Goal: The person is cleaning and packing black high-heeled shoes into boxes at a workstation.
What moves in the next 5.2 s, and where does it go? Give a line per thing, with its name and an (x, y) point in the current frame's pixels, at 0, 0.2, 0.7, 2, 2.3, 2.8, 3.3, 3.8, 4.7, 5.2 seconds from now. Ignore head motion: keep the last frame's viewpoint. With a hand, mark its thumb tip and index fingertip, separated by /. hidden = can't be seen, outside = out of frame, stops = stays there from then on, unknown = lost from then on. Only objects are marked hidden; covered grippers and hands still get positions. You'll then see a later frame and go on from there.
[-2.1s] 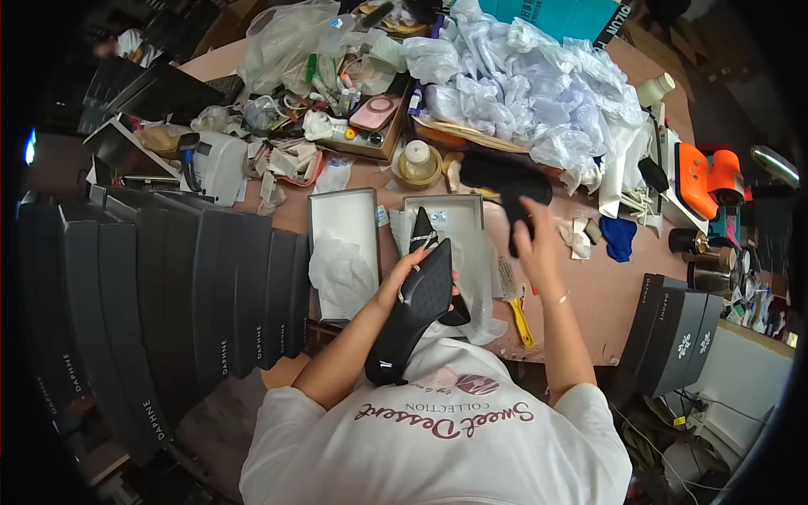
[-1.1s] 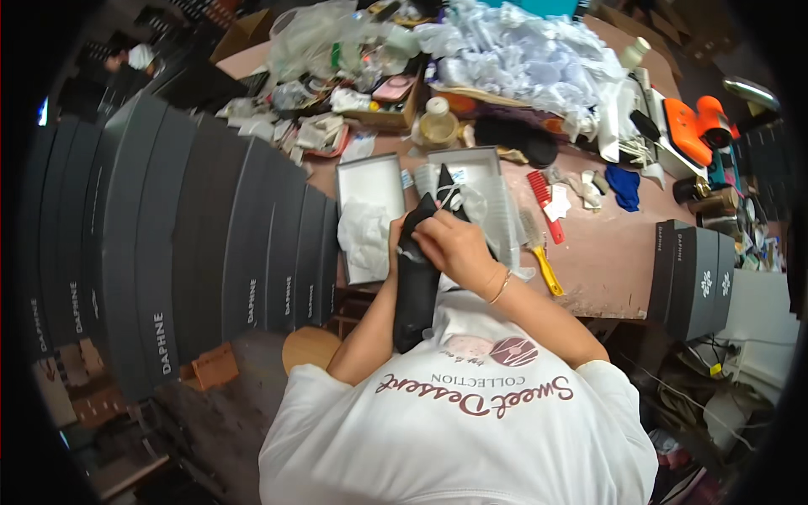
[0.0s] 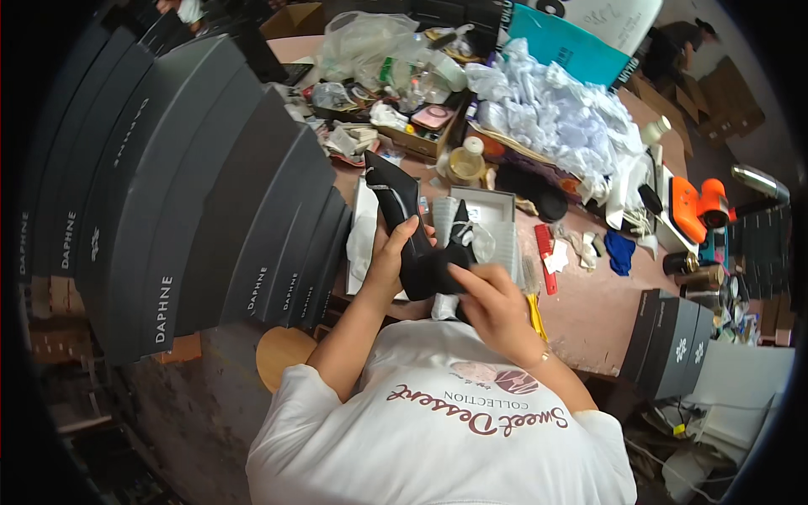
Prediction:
black high-heeled shoe with rhinestone bow: (404, 230) (402, 224) (428, 220) (430, 243) (408, 266) (380, 220) stops
black high-heeled shoe with rhinestone bow: (461, 236) (461, 236) (461, 236) (461, 236) (461, 236) (465, 252) (486, 242) (498, 269) (497, 303) (471, 290)
black oval sponge: (442, 270) (466, 288) (456, 259) (486, 257) (451, 327) (471, 287) (511, 292) (544, 287) (526, 229) (511, 250)
left hand: (408, 214)/(421, 208) (395, 206)/(424, 201) (417, 211)/(440, 207) (427, 230)/(446, 230) (413, 206)/(442, 225) (357, 240)/(391, 265) (414, 247)/(461, 264) (485, 247)/(504, 246) (492, 325)/(500, 309) (468, 315)/(481, 293)
right hand: (465, 297)/(455, 271) (483, 310)/(472, 288) (464, 291)/(454, 268) (497, 279)/(494, 263) (468, 320)/(453, 314) (474, 285)/(473, 267) (509, 282)/(490, 266) (548, 289)/(538, 273) (524, 243)/(530, 244) (512, 264)/(519, 263)

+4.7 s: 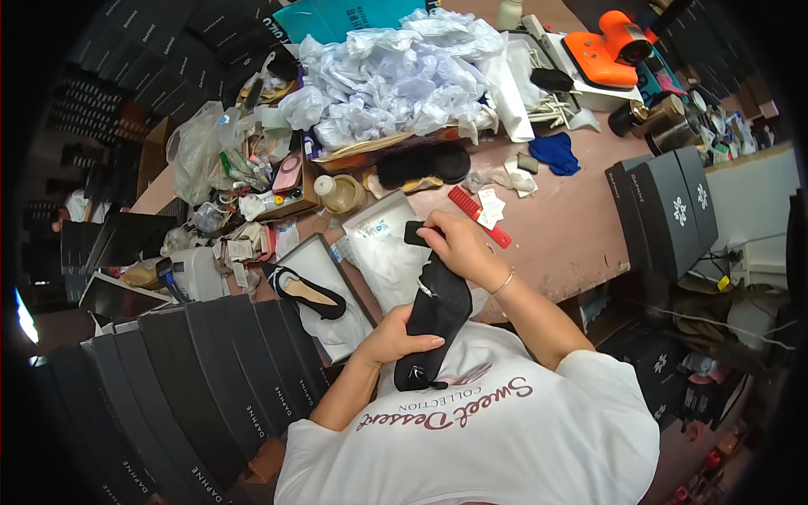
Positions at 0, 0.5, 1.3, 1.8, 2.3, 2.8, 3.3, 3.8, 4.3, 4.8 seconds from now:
black high-heeled shoe with rhinestone bow: (433, 321) (414, 342) (365, 342) (310, 326) (304, 327) (405, 274) (350, 325) (329, 316) (336, 282) (379, 299)
black oval sponge: (418, 234) (401, 274) (369, 310) (416, 318) (383, 312) (435, 261) (423, 237) (399, 352) (518, 219) (566, 226)
left hand: (440, 344)/(445, 318) (409, 351)/(416, 317) (345, 310)/(371, 297) (298, 284)/(304, 272) (308, 292)/(314, 275) (333, 286)/(359, 265) (354, 291)/(380, 284) (334, 283)/(353, 271) (367, 267)/(393, 260) (317, 290)/(303, 295)
right hand: (425, 249)/(432, 244) (414, 289)/(421, 285) (386, 327)/(378, 316) (432, 339)/(414, 329) (402, 337)/(383, 330) (417, 265)/(414, 258) (426, 264)/(422, 237) (415, 356)/(394, 350) (511, 238)/(516, 208) (429, 307)/(414, 285)

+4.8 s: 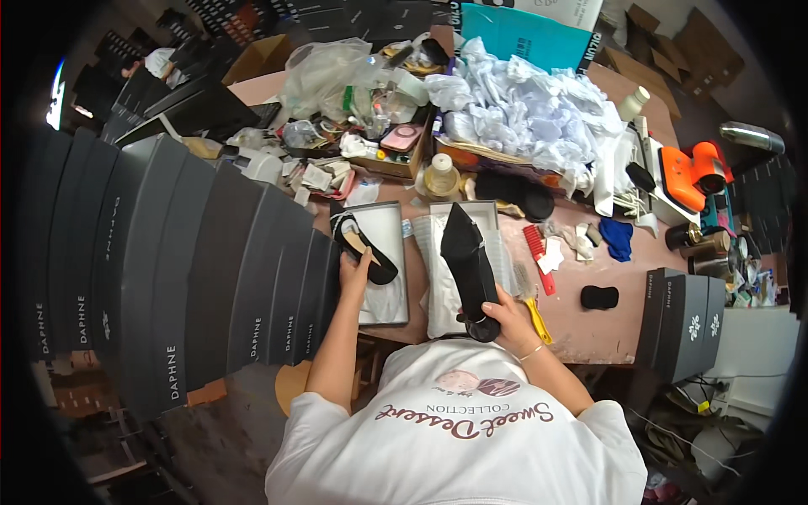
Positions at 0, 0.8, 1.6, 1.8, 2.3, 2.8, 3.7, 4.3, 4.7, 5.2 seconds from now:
black high-heeled shoe with rhinestone bow: (364, 250) (505, 287) (469, 274) (462, 263) (423, 246) (545, 274) (499, 292) (559, 294) (609, 307) (598, 347)
black high-heeled shoe with rhinestone bow: (470, 270) (508, 300) (579, 290) (584, 309) stops
white translucent shoe bag: (447, 285) (447, 285) (447, 285) (447, 285) (447, 285) (466, 280) (461, 266) (463, 304) (470, 282) (549, 244)
small white paper tags: (550, 255) (550, 255) (550, 255) (550, 255) (550, 240) (458, 229) stops
left hand: (368, 251)/(347, 250) (460, 302)/(474, 316) (421, 283)/(437, 276) (410, 281)/(433, 283) (395, 279)/(420, 279) (473, 285)/(474, 274) (435, 278)/(429, 256) (428, 272)/(440, 263) (440, 240)/(442, 229) (513, 314)/(531, 308)
right hand: (483, 306)/(473, 283) (531, 329)/(493, 308) (565, 318)/(581, 305) (536, 276)/(557, 252) (549, 252)/(548, 236) (513, 335)/(526, 300) (528, 297)/(504, 269) (561, 308)/(517, 272) (579, 333)/(547, 290) (528, 299)/(537, 283)

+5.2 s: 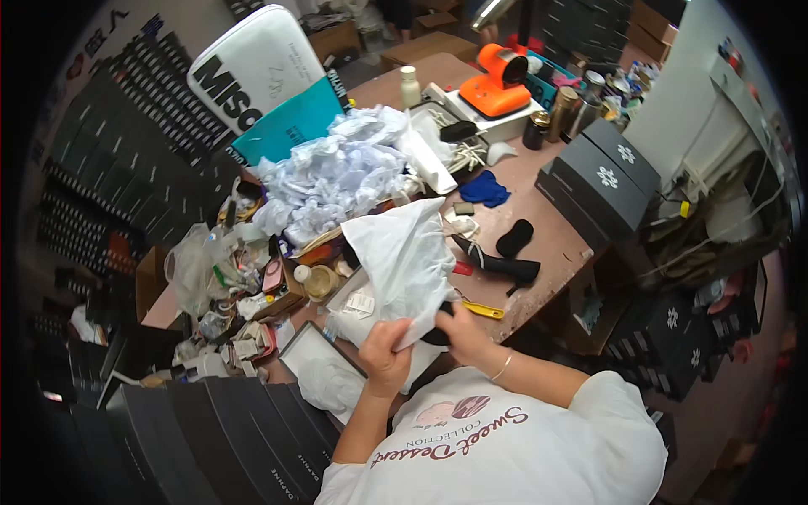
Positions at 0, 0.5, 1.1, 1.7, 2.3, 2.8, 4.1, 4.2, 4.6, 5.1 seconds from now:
black high-heeled shoe with rhinestone bow: (497, 264) (497, 264) (496, 278) (384, 329) (384, 373) (405, 348) hidden hidden hidden hidden
white translucent shoe bag: (401, 265) (483, 269) (563, 244) stops
white translucent shoe bag: (327, 383) (327, 383) (327, 383) (331, 382) (317, 378) (318, 375) (373, 319) (342, 320) (409, 295) (358, 334)
left hand: (418, 336)/(421, 322) (518, 366)/(531, 349) (492, 289)/(492, 286) (329, 376)/(317, 375) (343, 385)/(333, 369) (352, 365)/(344, 346) (386, 347)/(382, 331) (369, 336)/(365, 326) (436, 356)/(420, 325) (358, 342)/(359, 337)
right hand: (427, 313)/(425, 295) (492, 290)/(485, 278) (533, 309)/(527, 260) (428, 365)/(406, 335) (389, 366)/(382, 369) (428, 317)/(403, 344) (414, 336)/(401, 312) (394, 354)/(376, 330) (455, 295)/(449, 281) (402, 354)/(406, 339)

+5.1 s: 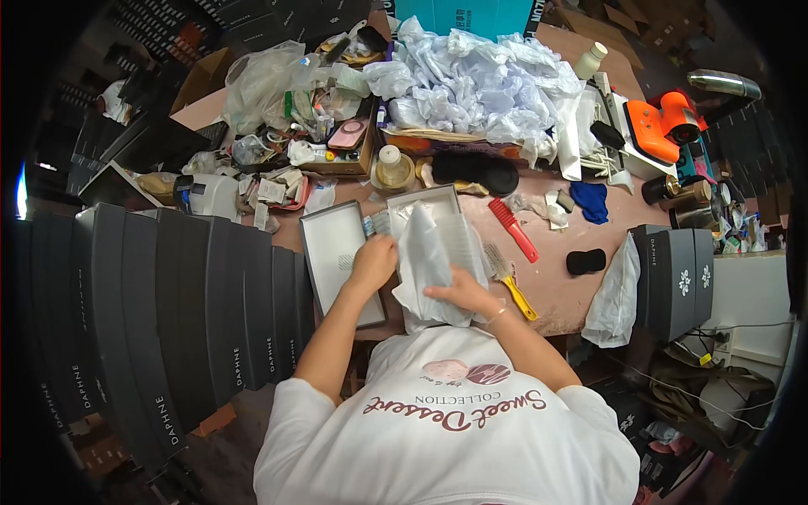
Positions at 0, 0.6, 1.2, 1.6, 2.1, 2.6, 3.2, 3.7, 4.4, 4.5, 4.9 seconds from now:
white translucent shoe bag: (614, 297) (614, 297) (614, 297) (614, 297) (614, 297) (625, 291) (348, 296) (401, 265) (419, 258) stops
white translucent shoe bag: (425, 265) (438, 277) (438, 277) (438, 277) (438, 277) hidden hidden hidden hidden hidden hidden
dark gray shoebox lid: (341, 261) (341, 261) (341, 261) (341, 261) (341, 261) (341, 261) (341, 261) (341, 261) (341, 261) (342, 268) (339, 283)
white ribbed foam sheet: (462, 252) (396, 273) (430, 259) (451, 266) (465, 246) (489, 257) (477, 254) (477, 254) (473, 250) (433, 258) (411, 277)
left hand: (393, 253)/(395, 249) (401, 320)/(397, 317) (400, 313)/(402, 304) (427, 264)/(422, 240) (432, 279)/(414, 242) (463, 258)/(468, 244) (388, 289)/(413, 284) (360, 255)/(359, 240) (382, 276)/(361, 263) (384, 301)/(374, 294) (358, 348)/(355, 351)
right hand: (429, 293)/(438, 278) (435, 256)/(430, 247) (419, 303)/(421, 280) (483, 257)/(491, 241) (513, 191)/(520, 181) (641, 297)/(643, 289) (443, 377)/(427, 386) (448, 319)/(445, 270) (472, 295)/(474, 277) (429, 302)/(430, 274) (415, 288)/(413, 256)

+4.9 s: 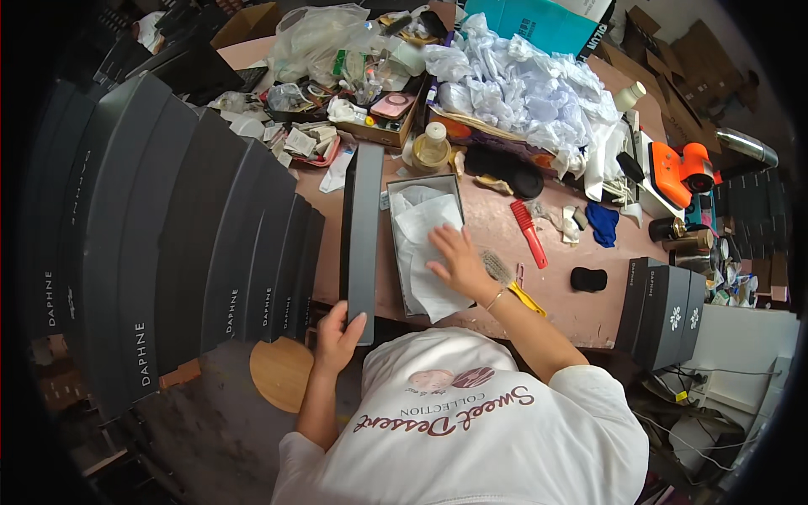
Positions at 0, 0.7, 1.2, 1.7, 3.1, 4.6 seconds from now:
dark gray shoebox lid: (361, 242) (358, 194) (369, 209) (408, 194) (450, 151) (649, 309)
gray shoebox base with white interior: (431, 245) (431, 245) (431, 245) (431, 245) (431, 245) (616, 298)
white ribbed foam sheet: (433, 252) (495, 235) (480, 236) (489, 227) (500, 239) hidden
left hand: (364, 313)/(360, 317) (358, 277)/(362, 282) (369, 291)/(373, 293) (392, 272)/(396, 273) (400, 306)/(399, 276) (534, 354)/(549, 323)
right hand: (430, 267)/(434, 235) (489, 328)/(487, 330) (467, 251)/(472, 253) (470, 250)/(471, 246) (491, 281)/(506, 261) (651, 337)/(658, 307)

